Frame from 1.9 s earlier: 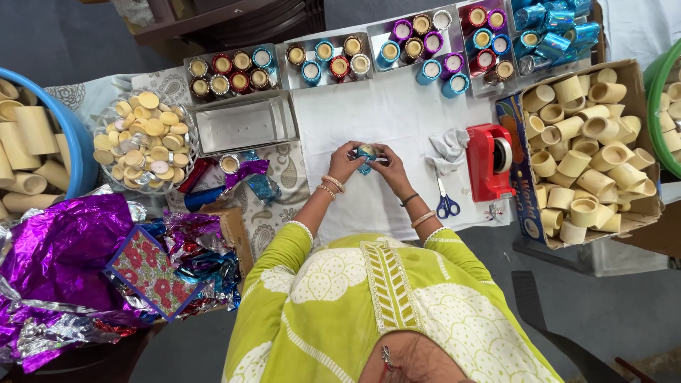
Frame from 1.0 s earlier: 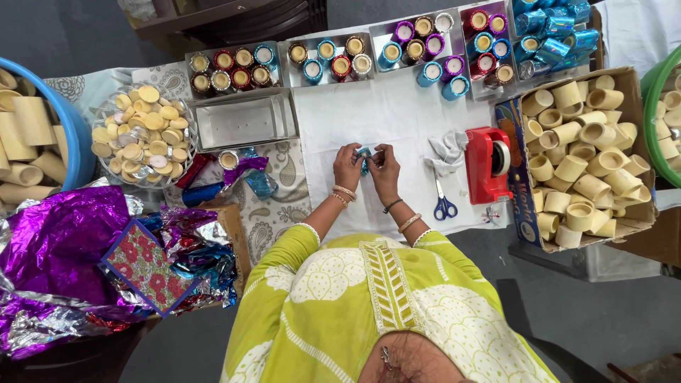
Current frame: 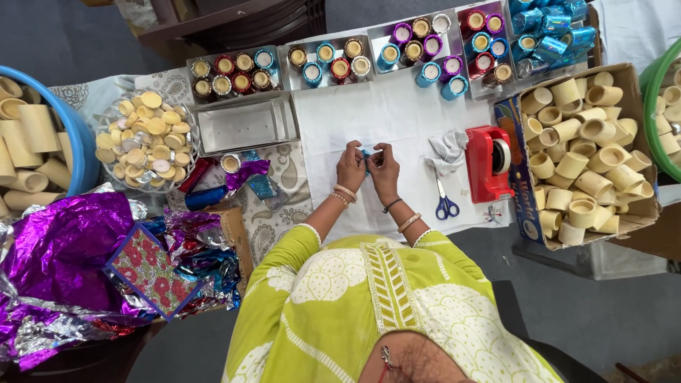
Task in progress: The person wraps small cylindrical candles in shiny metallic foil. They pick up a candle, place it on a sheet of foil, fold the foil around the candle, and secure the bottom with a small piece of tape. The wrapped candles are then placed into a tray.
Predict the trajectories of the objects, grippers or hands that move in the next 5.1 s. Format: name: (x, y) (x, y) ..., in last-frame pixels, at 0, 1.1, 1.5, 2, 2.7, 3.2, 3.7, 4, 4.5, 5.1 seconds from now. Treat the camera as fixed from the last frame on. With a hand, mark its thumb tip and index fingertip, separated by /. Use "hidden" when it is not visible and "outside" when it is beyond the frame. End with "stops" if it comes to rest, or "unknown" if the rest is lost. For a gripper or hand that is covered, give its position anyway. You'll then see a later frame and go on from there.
left hand: (362, 160)/(359, 144) (358, 160)/(357, 139) (353, 164)/(355, 142) (352, 165)/(355, 146) (352, 166)/(356, 147) (352, 163)/(356, 145) (344, 160)/(354, 146) (346, 168)/(360, 155) stops
right hand: (368, 158)/(376, 148) (363, 159)/(366, 146) (361, 158)/(366, 145) (361, 159)/(359, 150) (363, 169)/(357, 160) (368, 174)/(359, 161) (369, 175)/(358, 162) (370, 175)/(360, 161) (375, 163)/(371, 153) (365, 161)/(362, 157)

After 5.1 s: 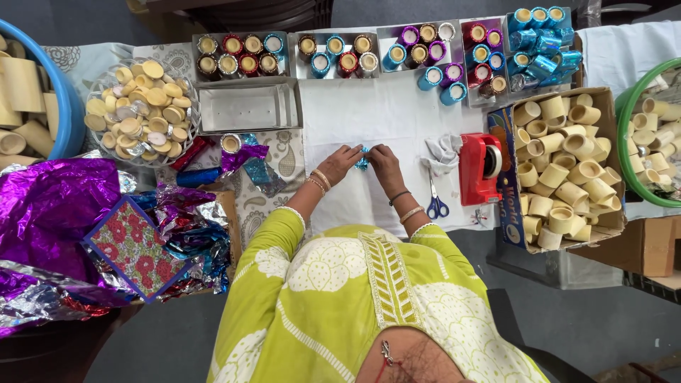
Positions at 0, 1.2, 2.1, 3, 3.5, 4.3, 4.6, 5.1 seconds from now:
small piece of tape: hidden hidden hidden (493, 192) (448, 179) (368, 157) (368, 159) (378, 153)
left hand: (347, 162)/(363, 152) (350, 164)/(363, 156) (351, 175)/(363, 161) (350, 174)/(365, 160) (348, 167)/(361, 158) (349, 167)/(361, 161) (349, 167)/(361, 160) (360, 171)/(364, 152)
right hand: (369, 157)/(367, 153) (377, 167)/(371, 155) (498, 185)/(501, 185) (496, 190)/(495, 191) (473, 207)/(472, 208) (365, 155)/(365, 155) (365, 159)/(367, 155) (363, 156)/(377, 149)

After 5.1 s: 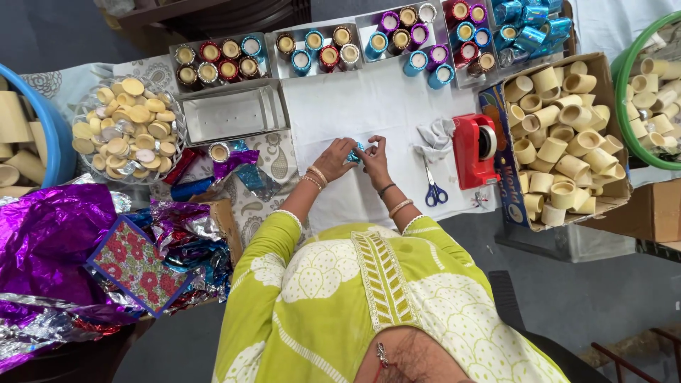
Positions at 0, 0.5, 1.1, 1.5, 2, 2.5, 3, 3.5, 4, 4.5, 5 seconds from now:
blue foil-wrapped cylindrical candle: (355, 152) (356, 150) (355, 143) stops
small piece of tape: (370, 145) (373, 159) (369, 146) hidden hidden hidden hidden hidden hidden hidden hidden
left hand: (354, 164)/(356, 145) (357, 159)/(358, 139) (356, 151)/(358, 130) (354, 151)/(358, 135) (360, 151)/(363, 142) (356, 153)/(361, 142) (353, 148)/(358, 128) (354, 147)/(354, 131) (354, 157)/(361, 149) (358, 153)/(365, 147) (361, 154)/(364, 143)
right hand: (356, 148)/(369, 141) (384, 150)/(374, 153) (362, 152)/(368, 130) (374, 150)/(363, 136) (374, 148)/(363, 133) (371, 149)/(361, 141) (364, 146)/(361, 139) (362, 145)/(359, 132) (362, 142)/(369, 129) (363, 142)/(365, 136) (368, 160)/(364, 149)

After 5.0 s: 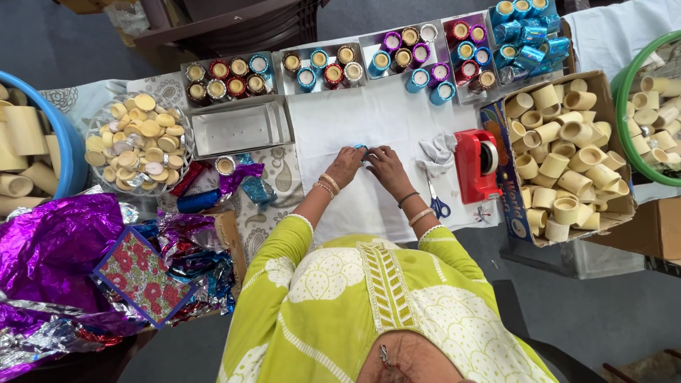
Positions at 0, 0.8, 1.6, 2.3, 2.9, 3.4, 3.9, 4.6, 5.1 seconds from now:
left hand: (362, 162)/(366, 151) (351, 164)/(362, 158) (352, 165)/(359, 162) (351, 166)/(362, 162) (352, 166)/(360, 163) (352, 165)/(360, 162) (351, 166)/(359, 160) (349, 158)/(356, 150) (346, 157)/(356, 153)
right hand: (369, 167)/(365, 157) (369, 170)/(362, 159) (366, 154)/(364, 148) (374, 146)/(371, 142) (363, 152)/(363, 148) (363, 149)/(364, 146) (367, 165)/(361, 155) stops

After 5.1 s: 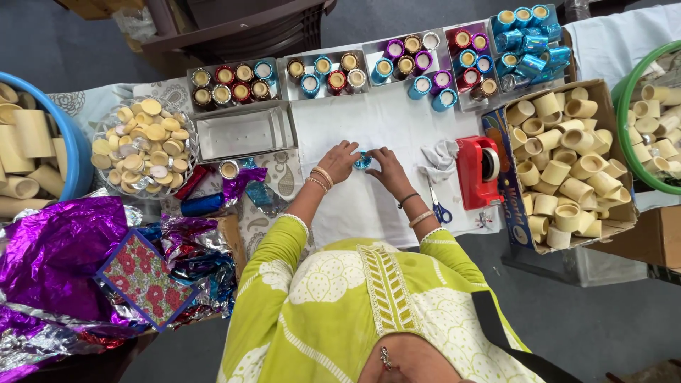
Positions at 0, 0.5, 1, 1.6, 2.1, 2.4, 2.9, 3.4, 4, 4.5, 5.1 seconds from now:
left hand: (349, 162)/(358, 157) (348, 163)/(360, 158) (357, 169)/(360, 163) (357, 167)/(360, 161) (359, 156)/(356, 147) (357, 156)/(356, 152) (358, 154)/(354, 146) (361, 168)/(363, 163) (360, 169)/(361, 164) (361, 168)/(361, 165) (360, 158)/(357, 147)
right hand: (367, 173)/(366, 158) (365, 169)/(363, 161) (365, 170)/(365, 157) (369, 172)/(366, 163) (364, 156)/(361, 151) (365, 159)/(363, 152) (370, 150)/(368, 140) (371, 165)/(367, 161) (374, 168)/(369, 158) (372, 164)/(370, 160) (368, 156)/(369, 148)

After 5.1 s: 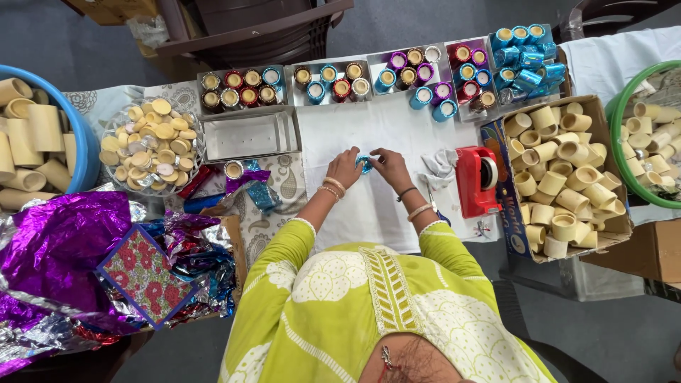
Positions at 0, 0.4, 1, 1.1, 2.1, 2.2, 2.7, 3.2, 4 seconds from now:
small round pale disc: hidden hidden hidden hidden hidden hidden hidden (191, 119) (365, 171)
left hand: (363, 162)/(359, 151) (364, 162)/(361, 161) (356, 160)/(355, 151) (347, 164)/(348, 157) (159, 151)/(160, 146) (152, 141)/(151, 134) (166, 118)/(163, 115) (204, 122)/(196, 115) (366, 179)/(365, 154)
right hand: (371, 160)/(371, 153) (370, 162)/(373, 158) (382, 159)/(381, 154) (377, 166)/(375, 160) (366, 175)/(366, 168) (368, 174)/(368, 167) (372, 182)/(370, 174) (371, 176)/(368, 167) (373, 173)/(370, 165)

